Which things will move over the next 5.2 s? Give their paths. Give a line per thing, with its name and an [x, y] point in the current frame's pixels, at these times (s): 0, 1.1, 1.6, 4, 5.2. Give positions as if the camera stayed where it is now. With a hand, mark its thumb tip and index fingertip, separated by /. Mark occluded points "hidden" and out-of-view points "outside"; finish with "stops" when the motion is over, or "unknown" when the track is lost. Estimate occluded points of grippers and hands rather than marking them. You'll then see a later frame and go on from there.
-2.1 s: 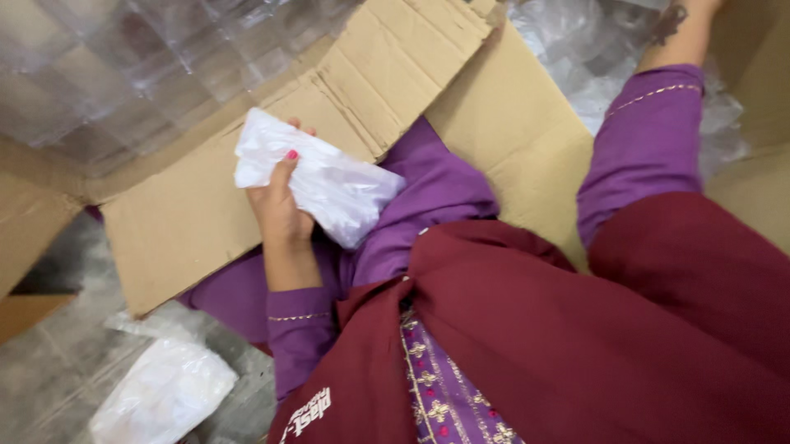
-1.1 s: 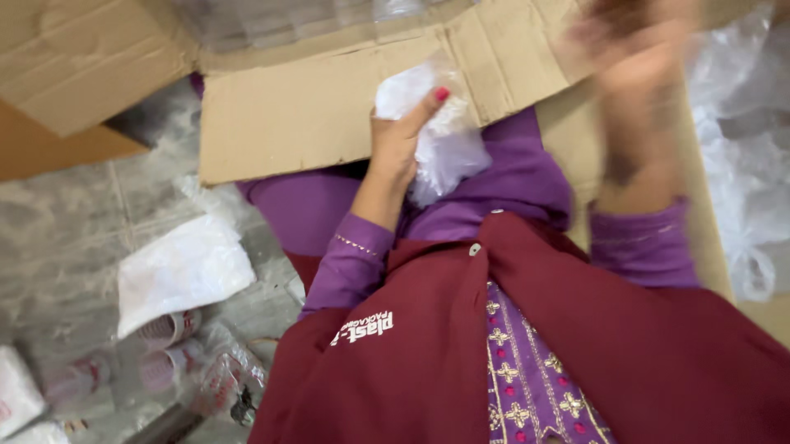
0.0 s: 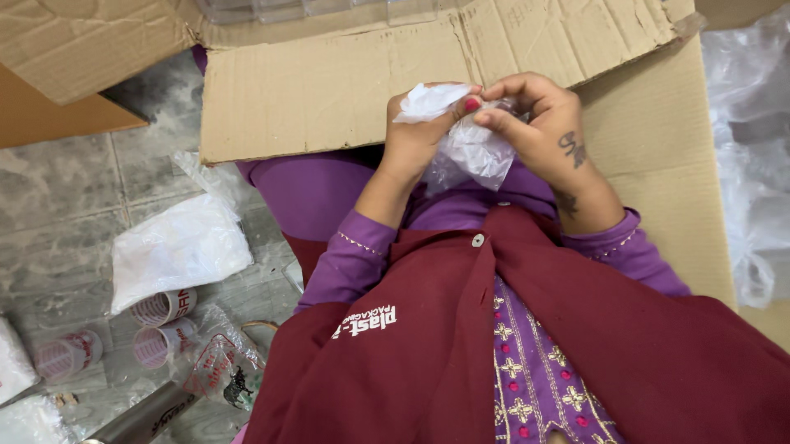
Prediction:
bunch of thin white plastic bags: [464, 136] [413, 45] [413, 51] [406, 107] [448, 104]
left hand: [474, 103]/[471, 88] outside [365, 16]/[373, 7] [404, 42]/[389, 26] [453, 62]/[443, 35]
right hand: [487, 106]/[490, 101] outside outside outside outside

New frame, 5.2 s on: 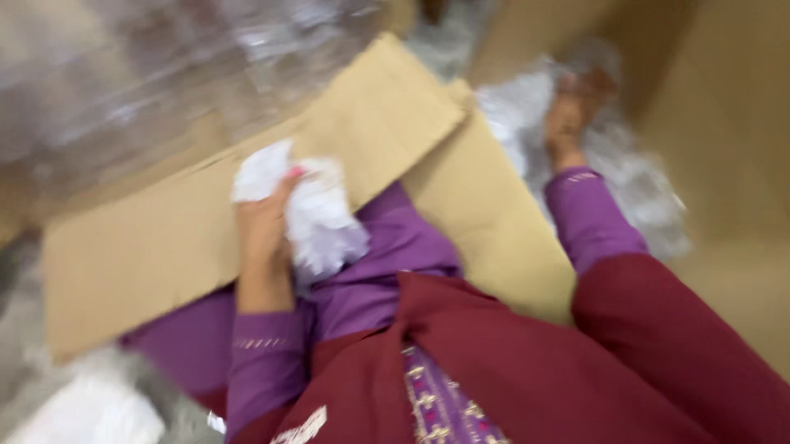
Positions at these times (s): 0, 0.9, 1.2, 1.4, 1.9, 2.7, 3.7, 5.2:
bunch of thin white plastic bags: [309, 210] [344, 198] [344, 195] [345, 201] [343, 208] [342, 212] [342, 219] [355, 220]
left hand: [297, 175]/[280, 153] [351, 157]/[352, 169] [348, 167]/[336, 157] [343, 164]/[343, 155] [334, 168]/[331, 155] [341, 177]/[333, 170] [335, 181]/[327, 176] [319, 181]/[338, 188]
right hand: [567, 71]/[586, 58] [369, 159]/[378, 164] [375, 147]/[388, 159] [373, 157]/[380, 161] [365, 158]/[381, 167] [356, 165]/[359, 165] [359, 160]/[356, 153] [363, 164]/[362, 158]

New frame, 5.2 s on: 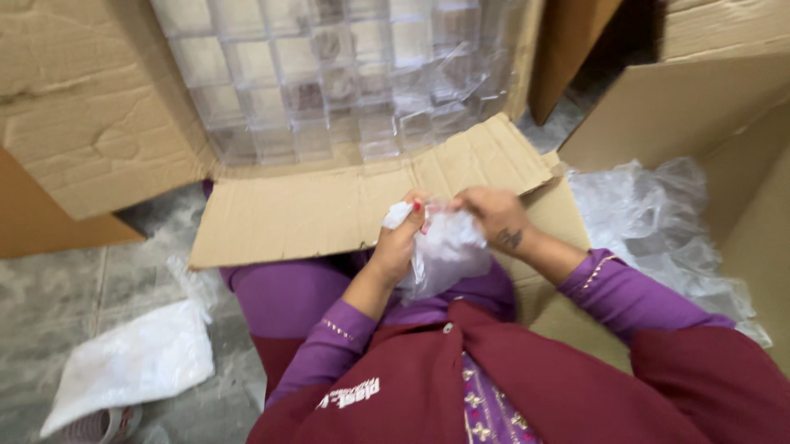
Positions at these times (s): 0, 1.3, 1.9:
bunch of thin white plastic bags: [438, 247] [346, 151] [373, 151]
left hand: [422, 203]/[434, 215] [306, 83]/[278, 92] [336, 109]/[329, 102]
right hand: [460, 203]/[460, 199] [340, 61]/[350, 68] [367, 96]/[363, 99]

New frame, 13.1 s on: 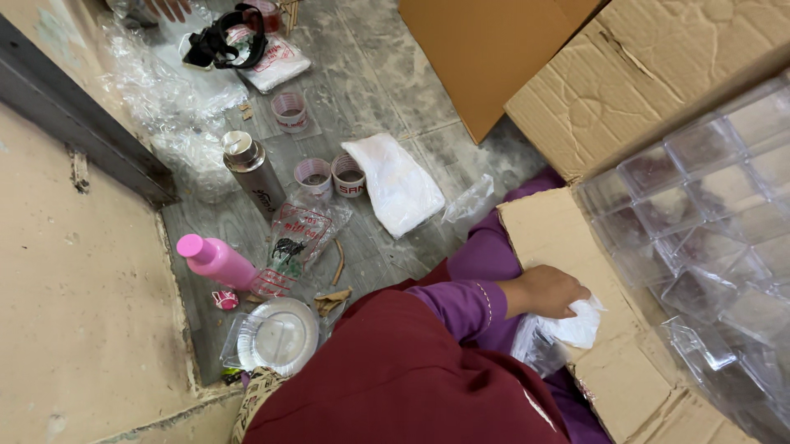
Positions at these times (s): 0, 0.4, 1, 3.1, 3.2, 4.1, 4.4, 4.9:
bunch of thin white plastic bags: [558, 333] [559, 330] [556, 329] [639, 223] [635, 235] [643, 217] [534, 315] [472, 372]
clear plastic box: hidden hidden hidden hidden hidden hidden [645, 379] outside
clear plastic box: hidden hidden hidden hidden hidden hidden [608, 328] [568, 406]
clear plastic box: hidden hidden hidden hidden hidden hidden [584, 271] [547, 356]
left hand: [570, 316]/[581, 301] [571, 316]/[580, 301] [569, 314]/[583, 297] [686, 187]/[690, 158] [692, 168]/[693, 139] [703, 171]/[683, 142] [567, 271]/[544, 260] [519, 357]/[482, 327]

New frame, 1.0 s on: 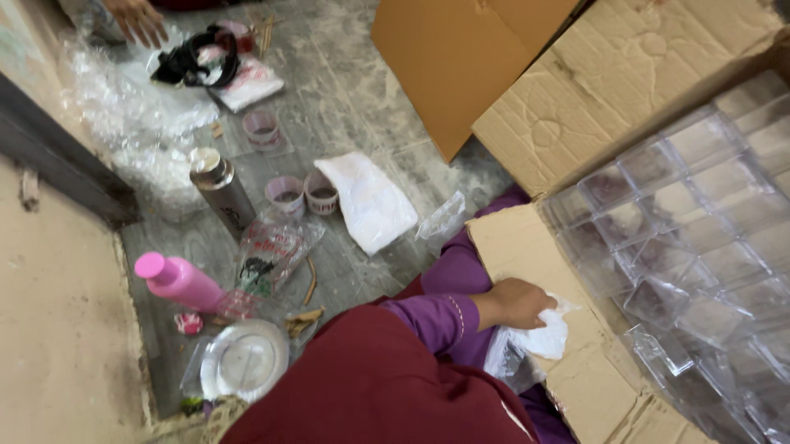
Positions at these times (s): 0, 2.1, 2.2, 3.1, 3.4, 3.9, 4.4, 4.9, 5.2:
bunch of thin white plastic bags: [528, 342] [599, 237] [597, 248] [602, 231] [505, 327] [446, 388] stops
clear plastic box: hidden hidden hidden hidden [612, 387] outside outside outside outside
clear plastic box: hidden hidden hidden hidden [575, 338] [542, 418] [542, 418] [542, 418] outside
clear plastic box: hidden hidden hidden hidden [550, 283] [518, 368] [518, 368] [518, 368] [505, 383]
left hand: [540, 326]/[552, 309] [638, 202]/[640, 176] [642, 185]/[642, 159] [651, 187]/[633, 161] [534, 283]/[513, 273] [492, 370]/[456, 341] [488, 385]/[464, 354] [485, 370]/[514, 320] [474, 392]/[497, 382]

